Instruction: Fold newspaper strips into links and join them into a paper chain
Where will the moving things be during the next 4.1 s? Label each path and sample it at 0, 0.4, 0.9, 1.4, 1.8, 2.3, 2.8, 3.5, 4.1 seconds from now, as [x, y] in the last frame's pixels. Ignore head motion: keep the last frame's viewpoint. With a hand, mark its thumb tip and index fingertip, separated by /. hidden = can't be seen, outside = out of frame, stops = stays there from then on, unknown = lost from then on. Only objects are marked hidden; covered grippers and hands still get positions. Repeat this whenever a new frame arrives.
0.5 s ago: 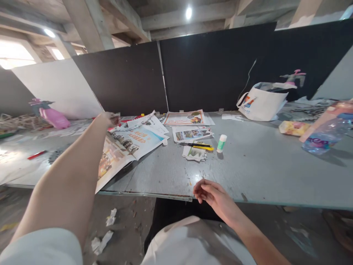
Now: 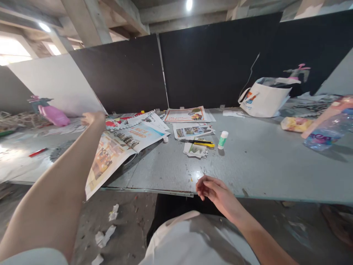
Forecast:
folded newspaper chain: [120, 123] [116, 129] stops
green and white glue stick: [222, 141] [222, 141] [222, 141] [222, 138] [213, 131] [222, 140] stops
white glue stick cap: [166, 139] [166, 139] [166, 139] [169, 136] [208, 130] [224, 133] stops
left hand: [108, 109]/[107, 106] [156, 111]/[152, 103] [168, 128]/[161, 128] [169, 138]/[168, 137] [215, 135]/[209, 129] [177, 132]/[179, 125] [171, 133]/[174, 129] [173, 133]/[176, 131] [174, 134]/[177, 134]
right hand: [201, 180]/[200, 188] [207, 176]/[204, 184] [232, 117]/[228, 124] [219, 117]/[216, 123] [215, 125]/[209, 129] [224, 122]/[221, 119] [225, 127]/[222, 127] [223, 130]/[221, 130] [222, 133]/[224, 133]

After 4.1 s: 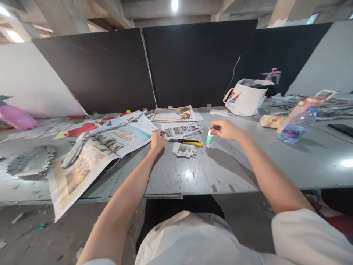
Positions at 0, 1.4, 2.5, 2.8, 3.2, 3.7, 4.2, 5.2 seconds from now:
green and white glue stick: [210, 139] [216, 132] stops
white glue stick cap: [211, 132] [217, 126] stops
yellow utility knife: [192, 144] [189, 142] [200, 136] [199, 133] [198, 136] [196, 137] [197, 142] [192, 145]
newspaper strip: [184, 149] [184, 149] [187, 148] [186, 143] [185, 142] [184, 140] hidden hidden
left hand: [162, 135]/[166, 135] [174, 142]/[175, 141] [182, 146]/[178, 141] [178, 145]/[174, 143] [174, 137]/[172, 140] [177, 138]/[176, 139] unknown
right hand: [209, 132]/[211, 132] [193, 140]/[190, 137] [193, 135]/[199, 143] [199, 138]/[196, 133] [198, 142]/[192, 138] [197, 139]/[192, 136] [197, 144]/[197, 143] [194, 144]/[190, 145]

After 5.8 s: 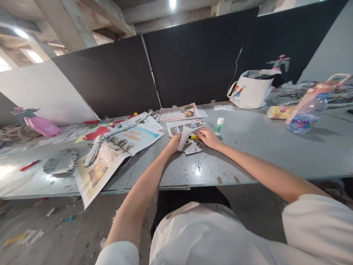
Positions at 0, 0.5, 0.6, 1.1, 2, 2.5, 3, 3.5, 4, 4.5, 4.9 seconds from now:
newspaper strip: [184, 138] [190, 139] [190, 139] [192, 132] [195, 135] [175, 131] [182, 131] [191, 131] [191, 136] [191, 136] [190, 139]
left hand: [188, 142]/[187, 140] [188, 135]/[188, 136] [187, 134]/[187, 135] [189, 132]/[186, 129] [193, 138]/[191, 135] [175, 134]/[175, 134] unknown
right hand: [195, 132]/[194, 136] [194, 137]/[195, 139] [196, 136]/[196, 139] [197, 129]/[198, 133] [199, 132]/[196, 132] [201, 139]/[200, 135] [197, 139]/[197, 137] [197, 128]/[197, 132] [195, 130]/[201, 138] stops

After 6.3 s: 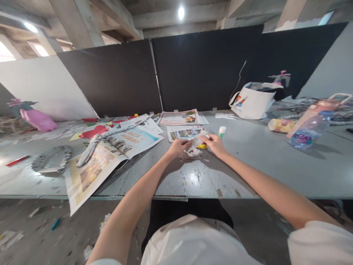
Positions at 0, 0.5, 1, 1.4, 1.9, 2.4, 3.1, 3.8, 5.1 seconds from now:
left hand: [194, 142]/[191, 148] [192, 140]/[190, 145] [193, 143]/[192, 147] [190, 138]/[188, 143] [190, 138]/[186, 135] [188, 139]/[185, 136] [197, 143]/[192, 149] [196, 145]/[190, 149] [195, 143]/[190, 150]
right hand: [199, 136]/[203, 142] [199, 136]/[199, 137] [196, 139]/[195, 141] [201, 133]/[202, 137] [201, 134]/[204, 140] [201, 135]/[202, 138] [198, 139]/[196, 138] [200, 136]/[201, 145] [197, 137]/[200, 144]

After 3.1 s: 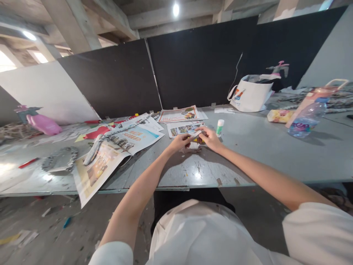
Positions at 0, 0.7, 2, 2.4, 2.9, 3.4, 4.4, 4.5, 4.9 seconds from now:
left hand: [196, 137]/[192, 143] [195, 139]/[190, 144] [195, 137]/[190, 145] [193, 135]/[189, 144] [193, 135]/[189, 144] [192, 137]/[191, 144] [185, 129]/[184, 135] [187, 129]/[185, 135] [189, 130]/[185, 134]
right hand: [197, 133]/[195, 133] [198, 130]/[200, 139] [196, 131]/[199, 138] [201, 127]/[201, 122] [201, 129]/[192, 127] [200, 128]/[199, 124] [197, 131]/[200, 135] [198, 130]/[203, 135] [198, 130]/[202, 138]

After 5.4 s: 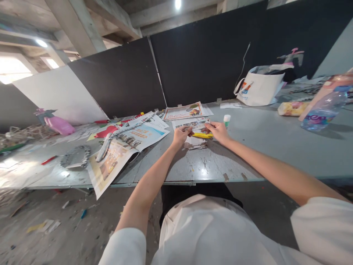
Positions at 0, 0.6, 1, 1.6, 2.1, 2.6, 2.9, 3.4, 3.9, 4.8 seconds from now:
left hand: [194, 126]/[192, 130] [193, 128]/[193, 127] [194, 129]/[194, 132] [200, 133]/[197, 140] [201, 134]/[198, 140] [202, 135]/[200, 141] [202, 135]/[199, 142] [202, 133]/[196, 142] stops
right hand: [204, 124]/[203, 131] [205, 124]/[204, 126] [207, 127]/[206, 128] [202, 132]/[199, 130] [201, 130]/[202, 136] [200, 130]/[204, 138] [199, 131]/[204, 139] [206, 122]/[207, 131] [199, 129]/[204, 137] [199, 130]/[202, 138]

